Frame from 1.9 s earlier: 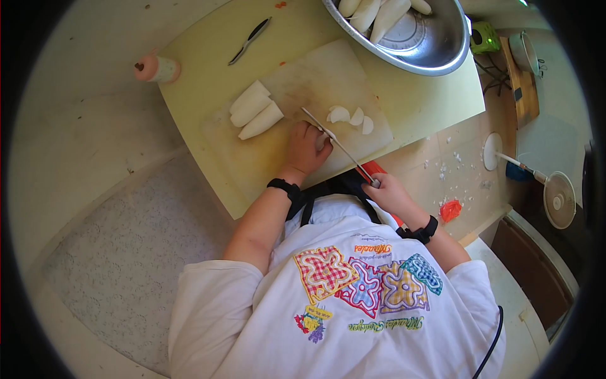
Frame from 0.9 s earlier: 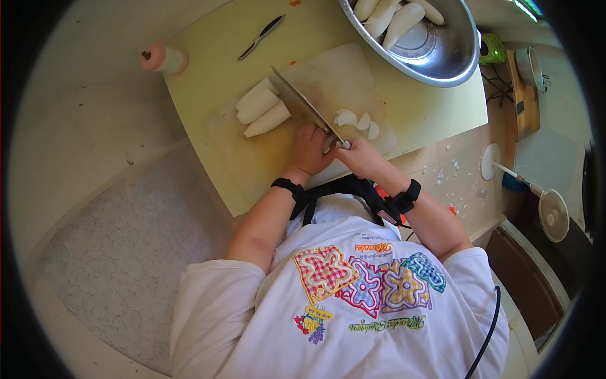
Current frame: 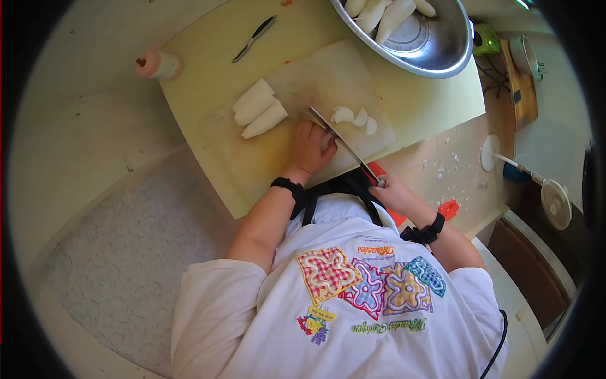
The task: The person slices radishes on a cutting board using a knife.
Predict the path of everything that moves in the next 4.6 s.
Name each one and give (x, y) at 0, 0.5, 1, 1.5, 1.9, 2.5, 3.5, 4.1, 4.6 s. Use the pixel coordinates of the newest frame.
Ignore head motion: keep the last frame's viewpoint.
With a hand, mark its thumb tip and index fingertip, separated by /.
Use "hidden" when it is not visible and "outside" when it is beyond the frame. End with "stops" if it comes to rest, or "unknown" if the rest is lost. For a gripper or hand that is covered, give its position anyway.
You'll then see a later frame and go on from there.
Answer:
steel cleaver: (344, 144) (358, 161) (333, 132) (321, 122) (325, 118) (332, 129) (331, 138) stops
right hand: (372, 190)/(377, 195) (383, 203)/(388, 209) (360, 175)/(363, 178) (349, 163)/(356, 168) (352, 161)/(357, 167) (357, 177)/(357, 176) (359, 181)/(358, 177) stops

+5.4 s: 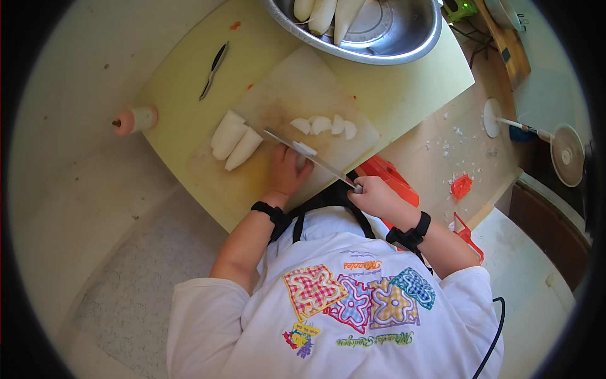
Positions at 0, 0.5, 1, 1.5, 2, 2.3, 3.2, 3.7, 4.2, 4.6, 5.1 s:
steel cleaver: (311, 158) (332, 170) (321, 157) (297, 140) (295, 139) (293, 139) (293, 137) (296, 133) (292, 132) (301, 138) (300, 141)
right hand: (351, 194)/(356, 195) (364, 206)/(371, 208) (353, 198)/(362, 200) (331, 179)/(339, 182) (327, 177)/(339, 181) (326, 177)/(337, 181) (326, 174)/(337, 178) (330, 171)/(341, 176) (326, 171)/(339, 176) (332, 180)/(344, 182) (332, 184)/(337, 180)

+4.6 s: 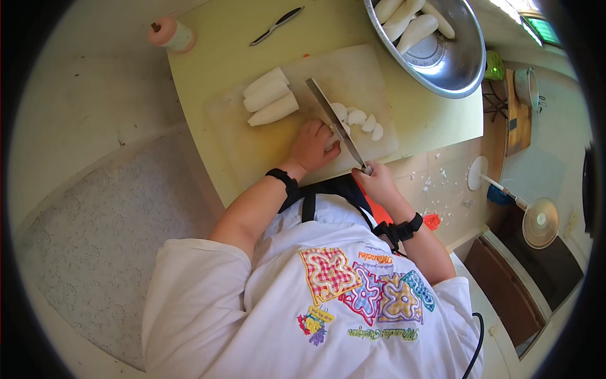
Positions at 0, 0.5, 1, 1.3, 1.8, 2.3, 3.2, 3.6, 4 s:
steel cleaver: (336, 122) (336, 124) (334, 125) (334, 125) (335, 124) (349, 148) (343, 138) stops
right hand: (353, 171)/(360, 177) (353, 174)/(355, 173) (353, 174)/(355, 175) (353, 174)/(356, 174) (353, 174)/(354, 177) (362, 195)/(368, 200) (359, 187)/(367, 195) stops

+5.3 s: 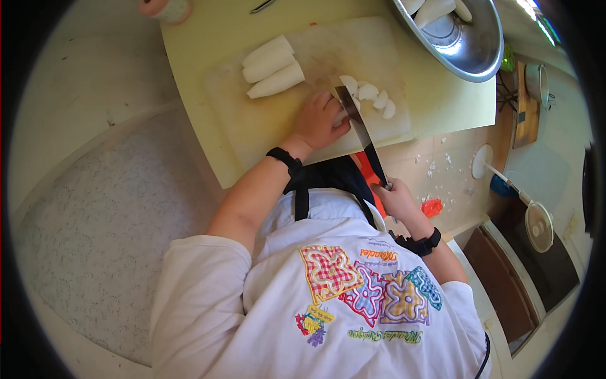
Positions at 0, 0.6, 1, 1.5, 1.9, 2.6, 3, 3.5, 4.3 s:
steel cleaver: (363, 135) (341, 82) (341, 81) (350, 78) (357, 81) (351, 99) (349, 100) (350, 108) (362, 132)
right hand: (372, 185)/(379, 195) (352, 138)/(360, 149) (352, 135)/(360, 147) (364, 129)/(369, 142) (369, 133)/(374, 145) (368, 151)/(375, 159) (368, 151)/(373, 158) (371, 157)/(375, 163) (378, 178)/(387, 187)

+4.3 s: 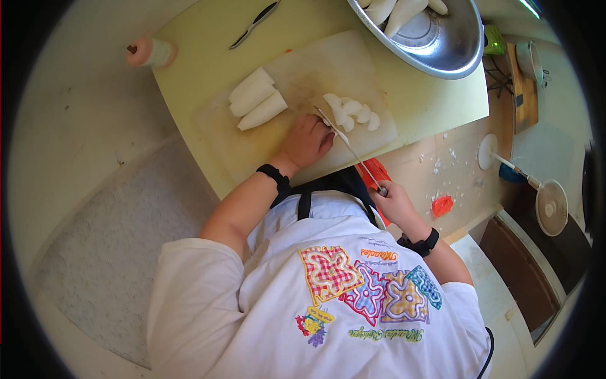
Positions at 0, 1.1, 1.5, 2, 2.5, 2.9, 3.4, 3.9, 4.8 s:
steel cleaver: (348, 148) (326, 117) (352, 148) (344, 138) (319, 109) (318, 106) (325, 109) (325, 115) (324, 116)
right hand: (368, 190)/(379, 198) (351, 166)/(361, 174) (369, 193)/(380, 200) (365, 184)/(373, 190) (344, 155)/(354, 164) (341, 152)/(354, 161) (349, 157)/(359, 163) (350, 166)/(359, 170) (349, 167)/(358, 171)

